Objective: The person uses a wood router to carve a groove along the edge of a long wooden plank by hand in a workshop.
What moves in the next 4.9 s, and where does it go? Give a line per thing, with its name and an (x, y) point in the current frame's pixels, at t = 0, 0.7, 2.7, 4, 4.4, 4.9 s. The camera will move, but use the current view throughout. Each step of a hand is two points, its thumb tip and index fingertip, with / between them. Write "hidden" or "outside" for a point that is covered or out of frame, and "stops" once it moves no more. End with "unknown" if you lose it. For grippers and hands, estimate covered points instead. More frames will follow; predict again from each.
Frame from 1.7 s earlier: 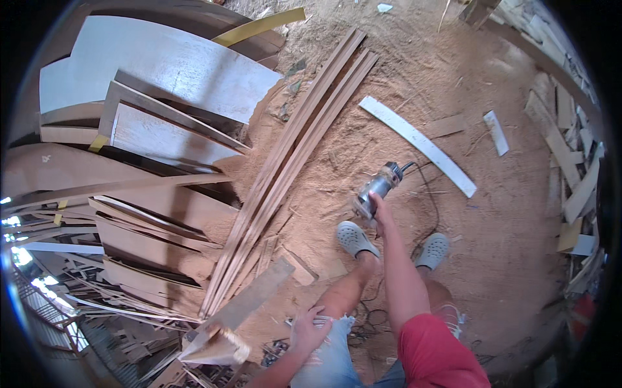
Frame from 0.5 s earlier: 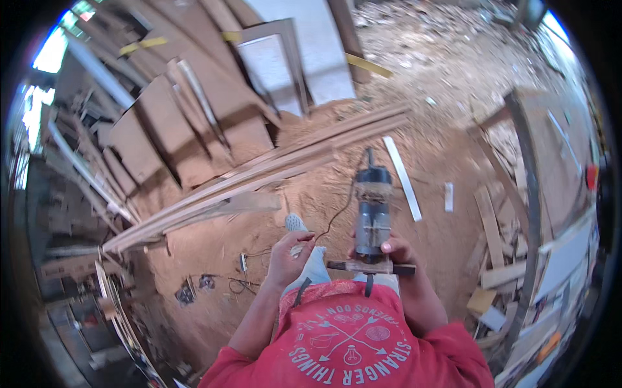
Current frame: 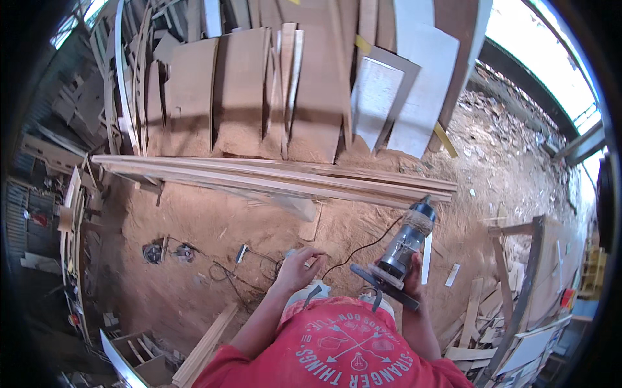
handheld wood router: (405, 247) (286, 194) (84, 171) (90, 163) (90, 183) (83, 189)
long grooved wooden plank: (253, 178) (253, 178) (253, 178) (105, 157) (126, 167) (115, 164)
left hand: (321, 262)/(320, 251) (217, 253)/(216, 248) (78, 177)/(78, 171) (91, 162)/(93, 155) (99, 166)/(102, 159) (106, 172)/(109, 164)
right hand: (420, 251)/(386, 249) (296, 185)/(273, 189) (87, 178)/(87, 171) (89, 165)/(92, 158) (93, 180)/(95, 176) (85, 183)/(86, 185)

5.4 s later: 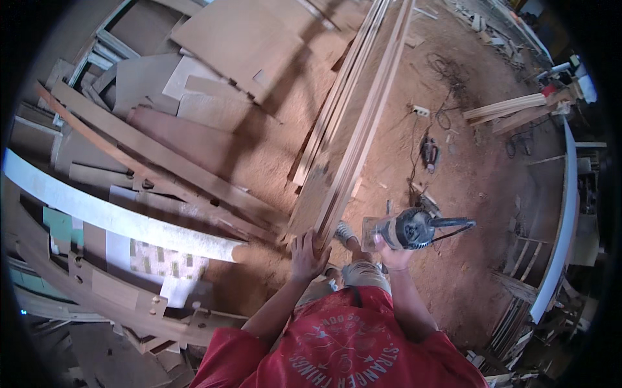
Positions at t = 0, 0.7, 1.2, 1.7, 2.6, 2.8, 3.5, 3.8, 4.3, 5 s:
handheld wood router: (406, 230) (354, 220) (335, 221) (337, 224) (340, 208) (345, 184) (331, 223) (329, 226) (328, 224) (337, 206)
long grooved wooden plank: (369, 121) (363, 133) (364, 132) (367, 131) (366, 132) (365, 131) (363, 137) stops
left hand: (325, 248)/(311, 230) (307, 234)/(310, 225) (305, 252)/(306, 247) (307, 250)/(307, 247) (307, 250)/(306, 250) (304, 250)/(303, 249) (306, 250)/(305, 249) (305, 250)/(305, 249) (305, 250)/(303, 250) (302, 255)/(304, 249)
right hand: (371, 236)/(388, 219) (324, 225)/(339, 215) (312, 222)/(324, 215) (314, 224)/(329, 214) (319, 209)/(336, 196) (324, 191)/(339, 182) (313, 221)/(327, 211) (312, 224)/(327, 212) (314, 222)/(325, 210) (318, 205)/(333, 193)

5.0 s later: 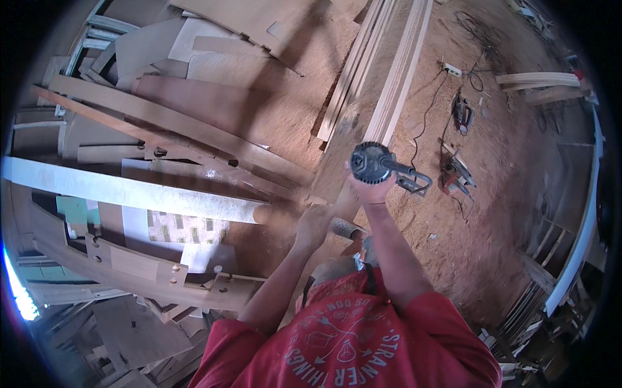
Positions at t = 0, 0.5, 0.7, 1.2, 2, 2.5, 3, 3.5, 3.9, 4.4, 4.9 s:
handheld wood router: (371, 165) (382, 146) (371, 169) (361, 188) (380, 144) (363, 185) (364, 190) (373, 167) (374, 162) (367, 179) (370, 176)
right hand: (350, 163)/(367, 150) (351, 157)/(374, 149) (345, 171)/(362, 163) (336, 187)/(357, 171) (353, 155)/(371, 149) (338, 182)/(360, 166) (342, 184)/(361, 167) (349, 167)/(369, 152) (344, 171)/(365, 162) (342, 181)/(361, 170) (347, 174)/(364, 161)

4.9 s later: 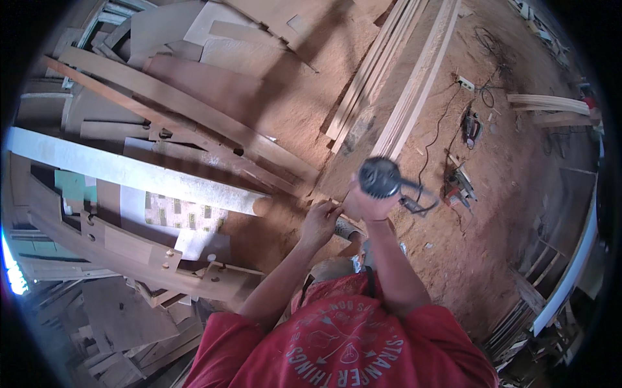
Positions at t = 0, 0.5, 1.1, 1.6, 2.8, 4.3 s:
handheld wood router: (379, 179) (378, 174) (375, 185) (373, 197) (370, 197) (376, 196)
right hand: (357, 175)/(374, 164) (355, 172)/(370, 168) (348, 183)/(368, 170) (354, 186)/(366, 175) (349, 187)/(365, 178) (353, 183)/(370, 171)

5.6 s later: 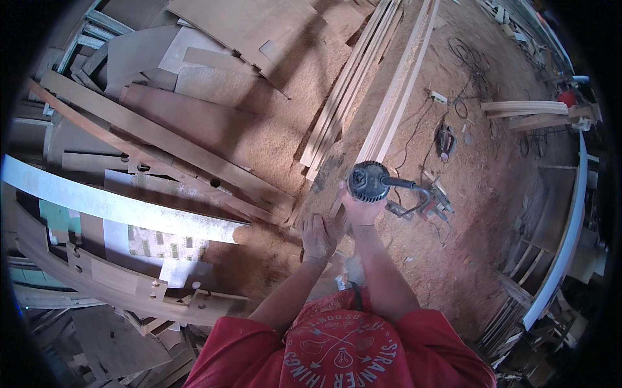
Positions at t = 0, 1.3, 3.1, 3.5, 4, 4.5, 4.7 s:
handheld wood router: (369, 183) (356, 212) (372, 167) (353, 195) (370, 144) (384, 108) (389, 97)
long grooved wooden plank: (397, 101) (398, 105) (399, 93) (398, 105) (395, 94) (395, 83) (396, 82)
left hand: (327, 218)/(324, 219) (329, 219)/(328, 218) (329, 221)/(326, 220) (336, 222)/(326, 220) (337, 231)/(322, 221) stops
right hand: (340, 184)/(360, 173) (335, 208)/(353, 192) (346, 170)/(368, 160) (344, 185)/(358, 175) (370, 139)/(372, 132) (368, 111)/(392, 103) (375, 100)/(396, 95)

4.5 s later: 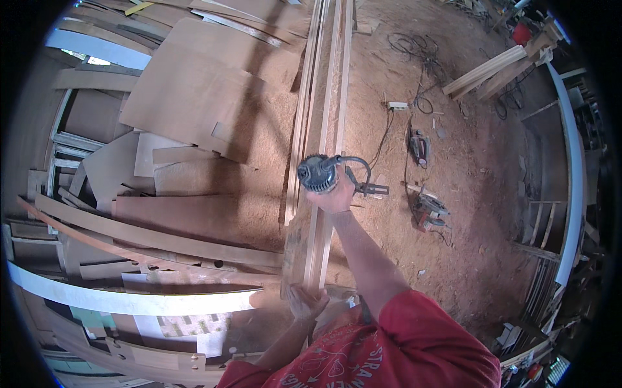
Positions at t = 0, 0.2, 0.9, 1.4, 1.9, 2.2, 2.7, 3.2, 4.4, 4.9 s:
handheld wood router: (319, 175) (319, 162) (327, 103) (318, 171) (307, 238) (316, 170) (325, 109) (321, 122) (309, 205) (301, 286)
long grooved wooden plank: (332, 131) (333, 128) (332, 157) (331, 139) (329, 150) (329, 139) (328, 161) (325, 173) (326, 167) (328, 177)
left hand: (322, 292)/(302, 288) (322, 293)/(302, 289) (322, 294)/(301, 289) (320, 288)/(302, 284) (311, 289)/(302, 288) (308, 291)/(302, 288) (309, 292)/(301, 290) (307, 289)/(301, 289) (298, 286)/(299, 285) (299, 289)/(295, 276)
right hand: (305, 185)/(326, 165) (306, 173)/(326, 156) (312, 121)/(334, 110) (305, 188)/(327, 170) (299, 237)/(317, 217) (301, 181)/(322, 160) (312, 123)/(333, 112) (308, 139)/(329, 124) (296, 223)/(319, 202) (303, 276)/(312, 264)

